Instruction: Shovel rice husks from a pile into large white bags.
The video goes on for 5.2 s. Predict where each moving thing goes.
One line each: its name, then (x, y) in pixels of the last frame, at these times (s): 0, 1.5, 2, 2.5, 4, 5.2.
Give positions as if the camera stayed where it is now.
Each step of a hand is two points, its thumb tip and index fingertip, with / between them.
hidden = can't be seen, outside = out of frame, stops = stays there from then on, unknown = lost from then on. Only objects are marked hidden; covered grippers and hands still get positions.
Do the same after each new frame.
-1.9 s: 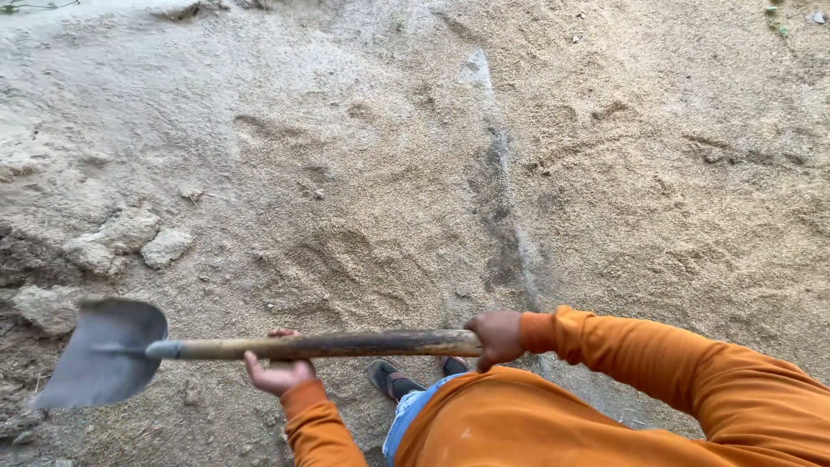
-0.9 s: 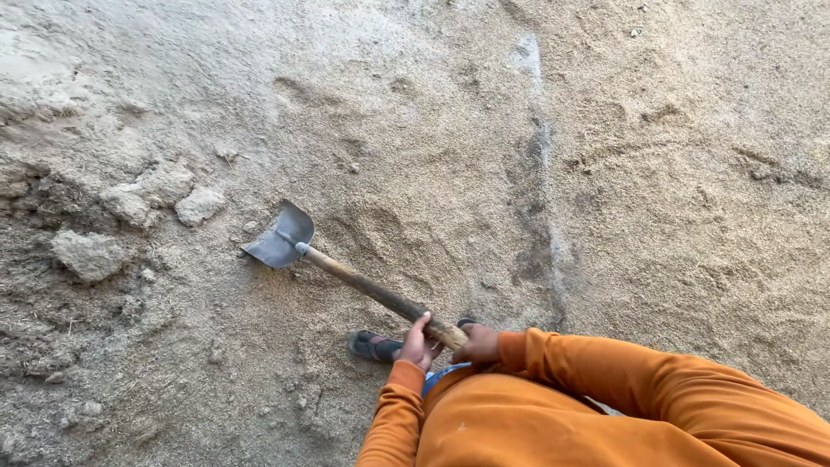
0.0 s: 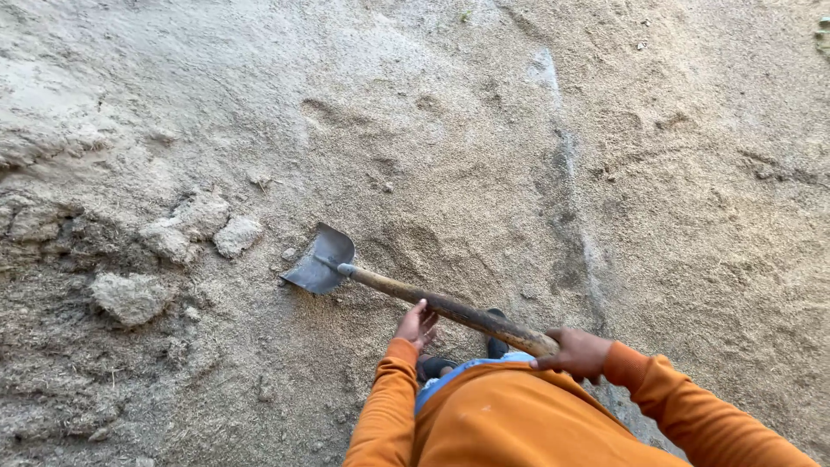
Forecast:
shovel with wooden handle: (399, 291) (403, 292) (427, 302) (415, 305) (427, 312) outside
left hand: (425, 301)/(430, 306) (442, 288)/(441, 290) (456, 297)/(461, 300) (438, 301)/(444, 311) (431, 305)/(441, 309) (28, 322)/outside
right hand: (535, 368)/(551, 332) (538, 355)/(528, 314) (555, 346)/(552, 316) (552, 359)/(554, 332) (593, 361)/(575, 321) (100, 380)/(77, 348)

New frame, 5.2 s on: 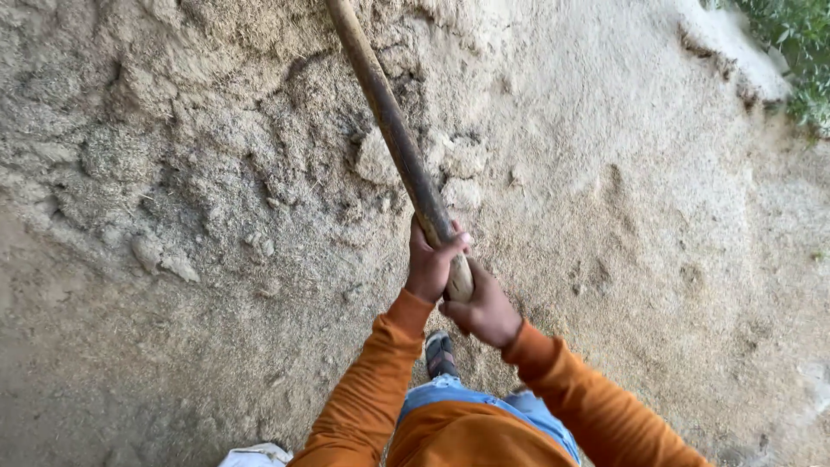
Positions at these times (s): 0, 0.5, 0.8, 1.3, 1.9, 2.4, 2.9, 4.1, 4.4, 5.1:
shovel with wooden handle: (370, 78) (363, 28) (368, 18) (376, 72) (357, 139) (281, 137) (281, 102) (346, 424) outside outside
left hand: (468, 233)/(447, 208) (433, 142)/(419, 116) (445, 148)/(436, 142) (454, 190)/(451, 194) (447, 214)/(434, 211) (342, 188)/(328, 188) (347, 150)/(332, 148) (384, 382)/(389, 386) (411, 452)/(418, 443) outside
right hand: (446, 301)/(450, 265) (416, 209)/(420, 187) (432, 198)/(442, 174) (443, 279)/(457, 272) (498, 346)/(498, 330) (384, 326)/(400, 294) (396, 283)/(417, 251) (582, 359)/(581, 356) (594, 351)/(587, 343) (602, 389)/(582, 373)

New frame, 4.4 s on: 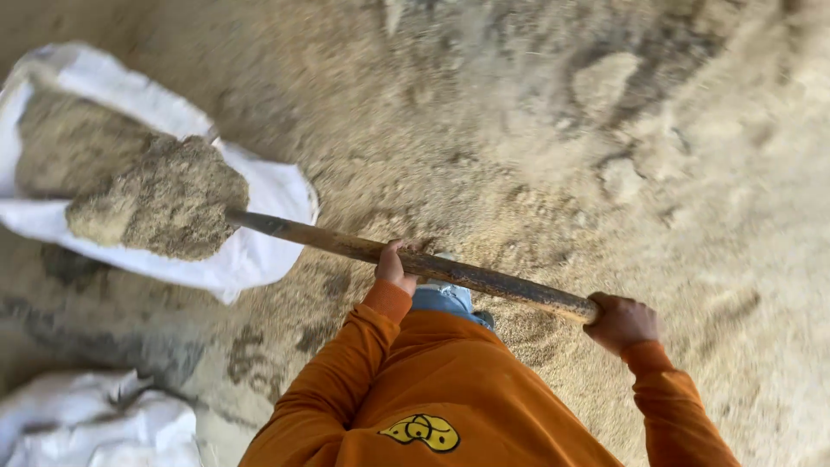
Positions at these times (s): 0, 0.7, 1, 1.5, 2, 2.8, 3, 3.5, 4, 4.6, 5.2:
shovel with wooden handle: (340, 244) (306, 277) (330, 208) (264, 175) (269, 183) (284, 188) (288, 189) (297, 193) (244, 206) (413, 105) (655, 39)
large open white bag: (156, 182) (156, 182) (156, 182) (162, 146) (160, 172) (107, 161) (116, 163) (121, 134) (366, 55) stops
left hand: (396, 238)/(402, 243) (370, 261)/(371, 272) (354, 222)/(334, 231) (282, 216)/(246, 195) (280, 238)/(247, 219) (231, 220)/(208, 202) (231, 216)/(218, 211) (241, 204)/(239, 206) (215, 191)/(228, 197) (446, 124)/(451, 139) (655, 94)/(646, 98)
right hand: (588, 319)/(588, 311) (555, 348)/(552, 329) (536, 333)/(532, 323) (474, 261)/(475, 248) (484, 265)/(489, 271) unknown

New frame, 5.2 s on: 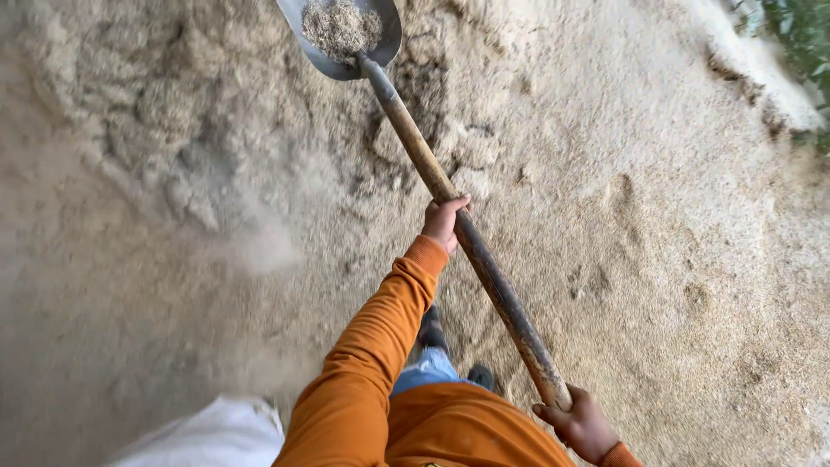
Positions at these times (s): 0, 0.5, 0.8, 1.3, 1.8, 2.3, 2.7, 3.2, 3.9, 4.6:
shovel with wooden handle: (428, 169) (408, 32) (402, 18) (408, 30) (406, 74) (384, 56) (386, 36) (404, 95) (329, 290) outside
left hand: (465, 198)/(463, 202) (481, 126)/(467, 115) (471, 152)/(451, 118) (477, 161)/(450, 130) (509, 231)/(484, 200) (464, 184)/(449, 168) (450, 156)/(437, 155) (435, 114)/(432, 121) (377, 281)/(378, 287) (399, 452)/(409, 444)
right hand: (537, 411)/(545, 410) (452, 192)/(458, 185) (441, 212)/(445, 187) (457, 214)/(460, 197) (509, 313)/(505, 300) (459, 266)/(455, 247) (449, 237)/(454, 226) (507, 275)/(517, 267) (548, 352)/(549, 339) (578, 393)/(562, 375)

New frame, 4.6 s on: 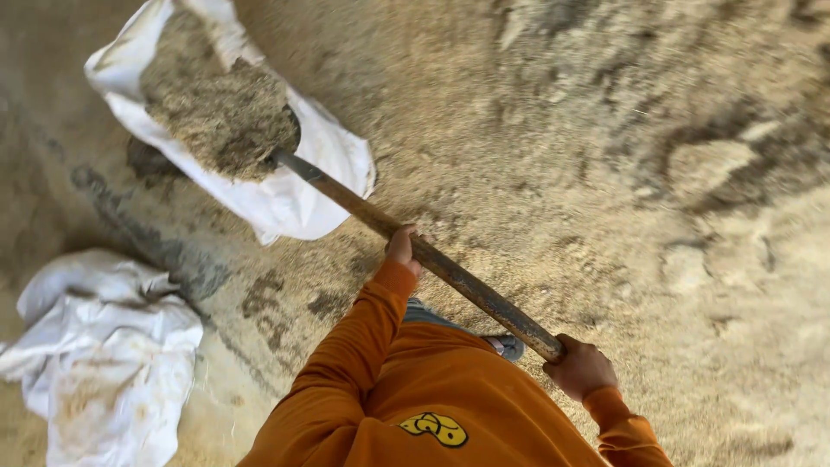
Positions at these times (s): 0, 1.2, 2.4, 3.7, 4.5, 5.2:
shovel with wooden handle: (357, 208) (342, 205) (510, 187) outside outside outside
left hand: (412, 226)/(421, 232) (386, 227)/(359, 231) (529, 199)/(527, 205) outside outside outside
right hand: (546, 363)/(552, 346) (513, 371)/(508, 378) (507, 415)/(519, 403) outside outside outside

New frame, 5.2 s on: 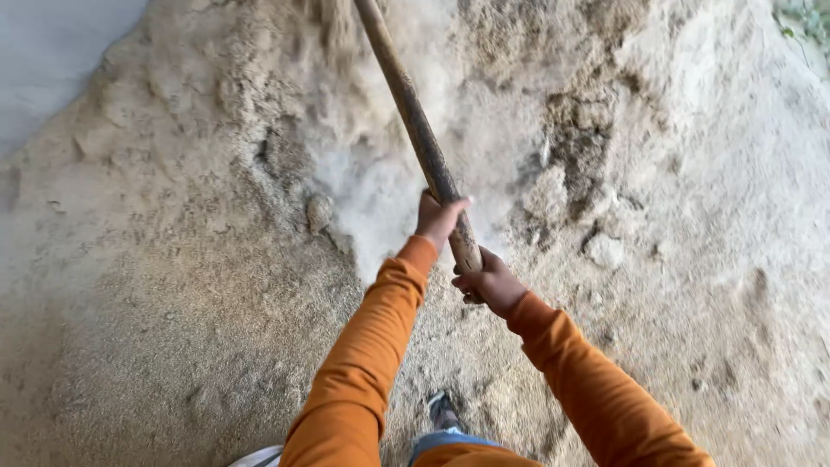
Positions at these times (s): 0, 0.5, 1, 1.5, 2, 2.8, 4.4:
shovel with wooden handle: (396, 78) (428, 181) (429, 351) outside outside outside outside
left hand: (468, 197)/(447, 192) (446, 173)/(443, 180) (467, 368)/(464, 369) outside outside outside outside
right hand: (457, 280)/(459, 262) (545, 371)/(553, 359) outside outside outside outside unknown

